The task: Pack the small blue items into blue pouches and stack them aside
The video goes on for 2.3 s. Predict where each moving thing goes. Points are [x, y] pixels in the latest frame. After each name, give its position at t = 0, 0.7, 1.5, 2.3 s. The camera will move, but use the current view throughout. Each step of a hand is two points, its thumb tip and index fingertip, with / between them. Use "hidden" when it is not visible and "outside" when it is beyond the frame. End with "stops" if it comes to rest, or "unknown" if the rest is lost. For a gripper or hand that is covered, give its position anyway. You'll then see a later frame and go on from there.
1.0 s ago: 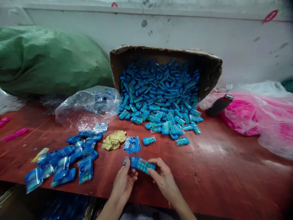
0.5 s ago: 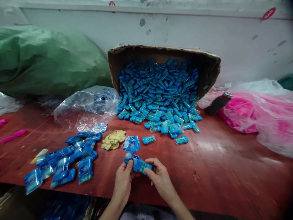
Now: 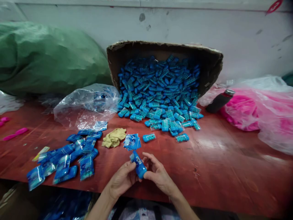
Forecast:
blue printed plastic pouch: [138, 164] [140, 164] [139, 164] [97, 144]
left hand: [137, 163]/[141, 162] [140, 164]/[144, 164] [141, 164]/[145, 165] [122, 136]/[119, 134]
right hand: [143, 176]/[142, 155] [146, 168]/[141, 157] [145, 168]/[142, 156] [157, 141]/[152, 135]

